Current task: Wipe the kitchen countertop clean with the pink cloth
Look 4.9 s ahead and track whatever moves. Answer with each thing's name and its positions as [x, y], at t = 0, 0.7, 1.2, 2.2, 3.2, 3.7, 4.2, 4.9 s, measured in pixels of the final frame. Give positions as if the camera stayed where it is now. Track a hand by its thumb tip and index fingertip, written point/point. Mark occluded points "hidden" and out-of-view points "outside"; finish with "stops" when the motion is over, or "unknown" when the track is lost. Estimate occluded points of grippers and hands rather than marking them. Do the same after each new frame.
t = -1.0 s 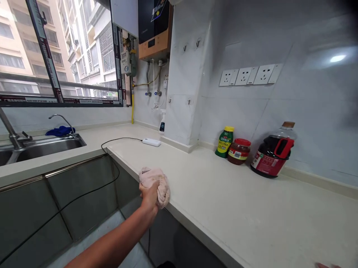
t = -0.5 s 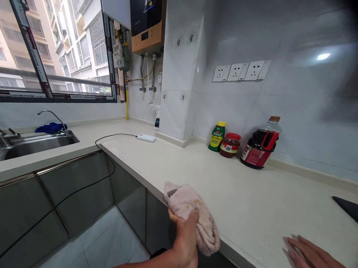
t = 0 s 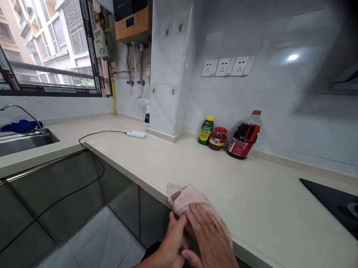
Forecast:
pink cloth: [197, 208] [173, 192] [207, 212] outside [272, 246] outside hidden [236, 231]
left hand: [188, 209]/[187, 205] [159, 168]/[161, 167] [167, 171]/[165, 168] [169, 171]/[168, 166] unknown
right hand: [180, 242]/[186, 209] [160, 192]/[156, 179] [195, 215]/[190, 202] outside [261, 255]/[258, 237] outside unknown

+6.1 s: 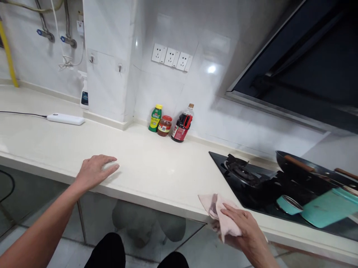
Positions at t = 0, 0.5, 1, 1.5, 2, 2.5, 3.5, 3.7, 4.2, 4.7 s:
pink cloth: [225, 214] [227, 197] [221, 198] [203, 168] [142, 176] [224, 196] [181, 149] [152, 142] [135, 150] [130, 158]
left hand: [118, 166]/[116, 161] [116, 165]/[115, 161] [116, 167]/[116, 163] [118, 166]/[116, 163] [117, 167]/[114, 163] [121, 163]/[118, 159] [124, 170]/[122, 162] stops
right hand: [231, 229]/[222, 211] [233, 185]/[238, 180] [219, 209]/[219, 192] [199, 171]/[204, 165] [140, 196]/[140, 175] [222, 204]/[224, 195] [178, 149]/[183, 148] [149, 145]/[153, 142] [139, 158]/[138, 152] unknown

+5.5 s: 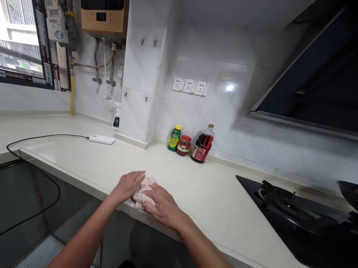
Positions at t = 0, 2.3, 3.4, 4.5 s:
pink cloth: [143, 193] hidden [287, 229] [278, 240]

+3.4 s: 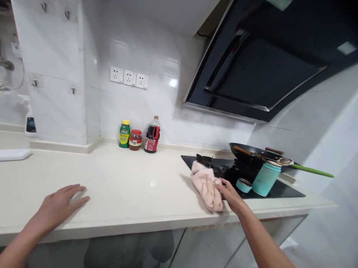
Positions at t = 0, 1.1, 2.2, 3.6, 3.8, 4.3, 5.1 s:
pink cloth: [207, 186] [204, 196] [180, 188] [154, 159] [132, 157] [105, 149] [61, 183]
left hand: [84, 196]/[84, 190] [85, 200]/[85, 192] [89, 200]/[88, 192] [28, 203]/[29, 198] [33, 208]/[35, 199] [30, 200]/[31, 198] [21, 199]/[20, 193]
right hand: [218, 184]/[217, 179] [206, 200]/[204, 194] [184, 195]/[181, 188] [153, 161]/[156, 159] [132, 163]/[133, 158] [101, 156]/[103, 152] [76, 183]/[66, 179]

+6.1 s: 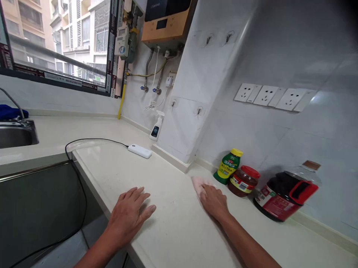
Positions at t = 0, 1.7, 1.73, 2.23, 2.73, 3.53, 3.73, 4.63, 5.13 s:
pink cloth: [201, 187] [114, 187] [113, 189] [165, 259] [187, 248] [215, 235] [237, 217] outside outside
left hand: [152, 206]/[150, 197] [135, 197]/[134, 179] [137, 200]/[136, 182] [133, 187]/[134, 182] [141, 191]/[141, 186] [141, 195]/[140, 190] [141, 194]/[140, 190] [139, 190]/[138, 186] [178, 233]/[176, 219]
right hand: [205, 194]/[203, 187] [115, 201]/[109, 190] [115, 204]/[110, 192] outside unknown

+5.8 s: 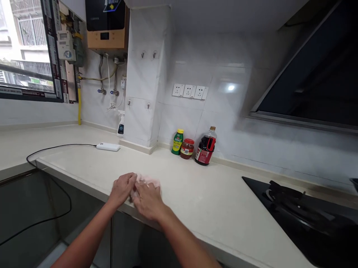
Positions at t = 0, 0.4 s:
pink cloth: [145, 186] [144, 205]
right hand: [137, 196]/[136, 182] [140, 228]/[136, 208]

